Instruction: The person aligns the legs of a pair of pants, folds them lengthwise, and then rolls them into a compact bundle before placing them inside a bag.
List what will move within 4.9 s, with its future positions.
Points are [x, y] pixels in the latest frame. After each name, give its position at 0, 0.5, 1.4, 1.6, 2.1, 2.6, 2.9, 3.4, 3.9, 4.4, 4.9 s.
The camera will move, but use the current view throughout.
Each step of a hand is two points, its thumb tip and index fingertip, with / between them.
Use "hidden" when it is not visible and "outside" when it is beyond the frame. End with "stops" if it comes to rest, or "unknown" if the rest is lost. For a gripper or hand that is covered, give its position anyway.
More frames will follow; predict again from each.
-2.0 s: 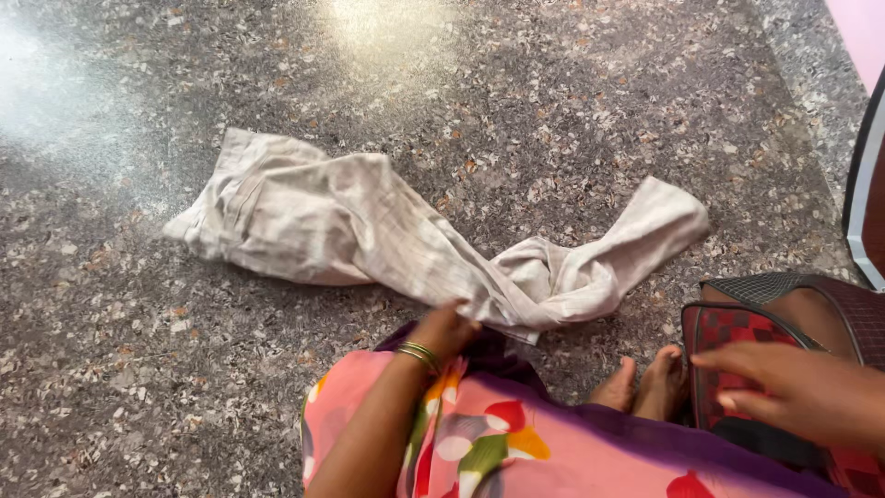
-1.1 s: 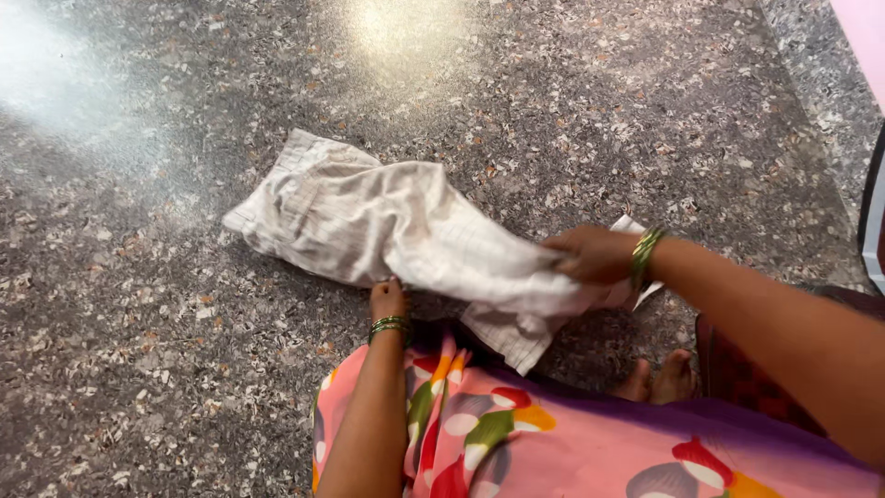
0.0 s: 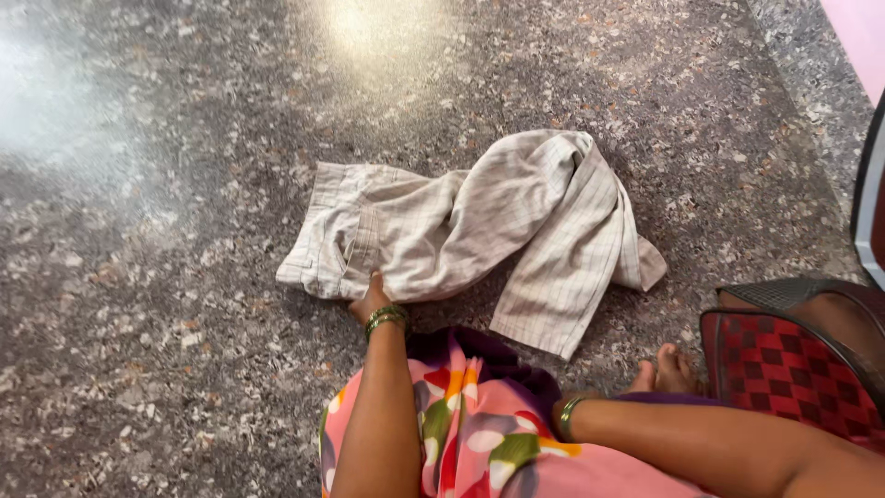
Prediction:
off-white checked pants: [498, 208] [506, 196] [491, 222] [489, 217] [504, 222] [493, 225] [490, 226] [494, 248] [483, 244] [477, 239] [473, 223]
left hand: [378, 273]/[362, 301] [400, 260]/[405, 254] [379, 269]/[378, 264] [394, 259]/[394, 260] [398, 272]/[401, 275] [369, 268]/[366, 266] [354, 272]/[343, 269] [342, 277]/[278, 277] [339, 284]/[301, 299] [313, 251]/[309, 258] [245, 269]/[245, 257]
right hand: [577, 397]/[573, 387] [572, 371]/[569, 357] [485, 362]/[466, 337] [471, 399]/[470, 388] [479, 407]/[482, 403] [595, 278]/[628, 260] [643, 235]/[650, 227] [674, 212]/[682, 200] [605, 225]/[615, 207] [601, 225]/[602, 206] [630, 243]/[658, 221]

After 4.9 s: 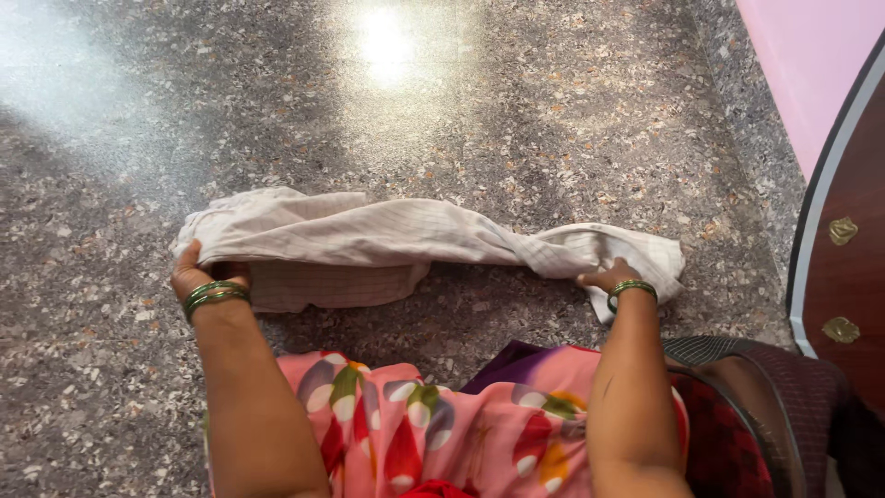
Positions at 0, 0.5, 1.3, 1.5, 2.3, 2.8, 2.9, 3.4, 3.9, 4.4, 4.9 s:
off-white checked pants: [422, 232] [410, 245] [400, 272] [420, 275] [411, 266] [414, 269] [415, 267] [417, 268] [429, 254] [431, 257] [424, 248]
left hand: [198, 237]/[205, 229] [175, 252]/[182, 246] [100, 173]/[110, 154] [292, 191]/[284, 174] [280, 242]/[263, 229] [280, 271]/[255, 254] [281, 273]/[255, 257] [281, 272]/[251, 256] [233, 270]/[205, 256] [212, 306]/[191, 292] [157, 310]/[137, 300]
right hand: [580, 277]/[612, 260] [591, 297]/[610, 295] [752, 232]/[765, 223] [607, 234]/[613, 232] [595, 257]/[590, 256] [610, 244]/[622, 240] [605, 250]/[627, 239] [633, 245]/[643, 236] [701, 295]/[721, 298] [578, 250]/[591, 230] [745, 222]/[724, 221]

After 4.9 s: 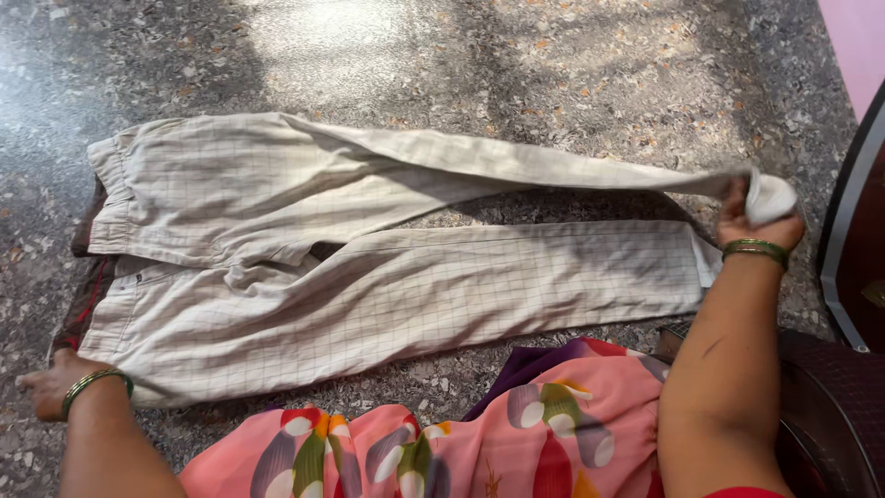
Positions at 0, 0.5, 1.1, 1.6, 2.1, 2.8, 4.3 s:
off-white checked pants: [408, 256] [406, 258] [406, 257] [397, 246] [397, 237] [383, 236] [369, 218]
left hand: [94, 370]/[63, 363] [237, 266]/[219, 239] [285, 269]/[278, 242] [209, 250]/[194, 227] [135, 300]/[103, 279] [96, 363]/[106, 385] outside
right hand: [785, 183]/[755, 179] [627, 192]/[638, 167] [628, 150]/[640, 141] [624, 179]/[642, 161] [677, 225]/[699, 219] [670, 247]/[720, 260] [683, 208]/[720, 200]

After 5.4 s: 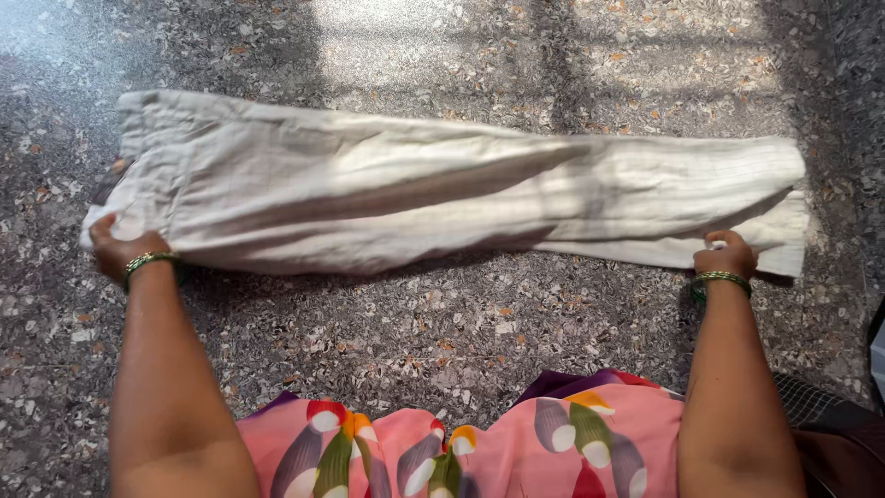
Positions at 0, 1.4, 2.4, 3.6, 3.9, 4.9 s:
off-white checked pants: [442, 194] [404, 251] [418, 259] [424, 254] stops
left hand: [149, 239]/[113, 225] [219, 215]/[205, 180] [247, 229]/[236, 201] [341, 181]/[333, 154] [450, 272]/[445, 234] [395, 198]/[390, 195]
right hand: [704, 256]/[711, 242] [731, 241]/[760, 240] [735, 220]/[739, 219] [737, 243]/[763, 238] [614, 224]/[654, 201] [528, 256]/[535, 219]

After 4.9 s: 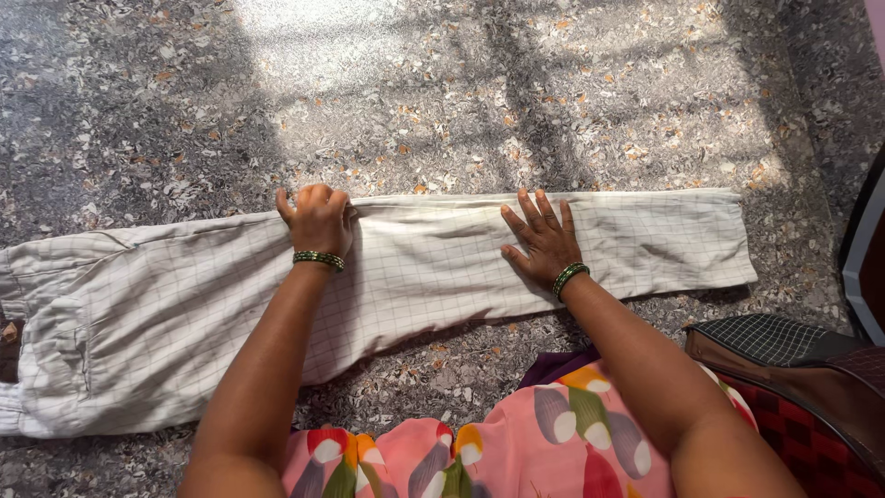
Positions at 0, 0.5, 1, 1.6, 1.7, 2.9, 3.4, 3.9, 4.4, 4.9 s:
left hand: [352, 209]/[346, 208] [469, 263]/[462, 228] [373, 241]/[352, 212] [293, 250]/[265, 218] [295, 249]/[267, 218] [294, 244]/[266, 210] unknown

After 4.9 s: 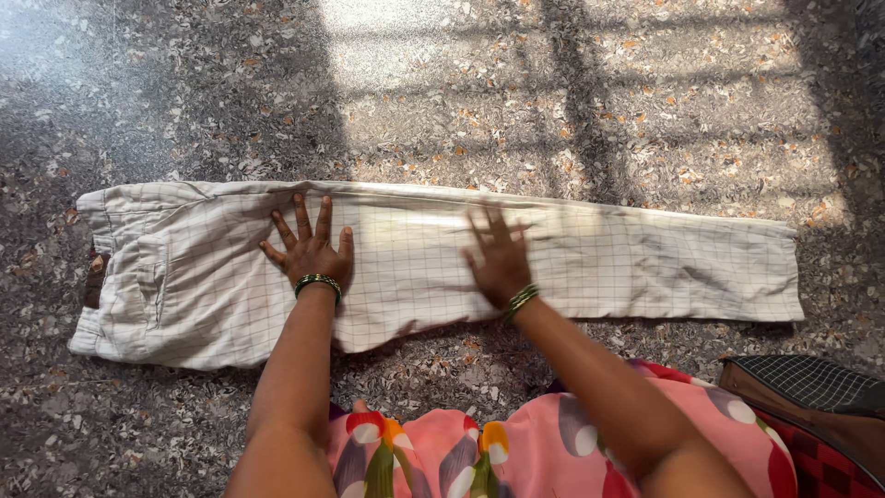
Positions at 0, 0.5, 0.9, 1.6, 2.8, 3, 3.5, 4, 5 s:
left hand: [346, 232]/[325, 198] [346, 232]/[326, 199] [345, 233]/[325, 199] [351, 221]/[328, 194] [438, 239]/[419, 208] [437, 239]/[417, 208] [437, 239]/[417, 208] [438, 239]/[419, 207] [429, 237]/[411, 205]
right hand: [466, 249]/[471, 213] [519, 254]/[523, 221] [591, 244]/[607, 211] [590, 243]/[607, 210] [539, 234]/[557, 200] [482, 258]/[496, 221] [575, 244]/[594, 209] [639, 235]/[658, 201] [728, 211]/[753, 186]

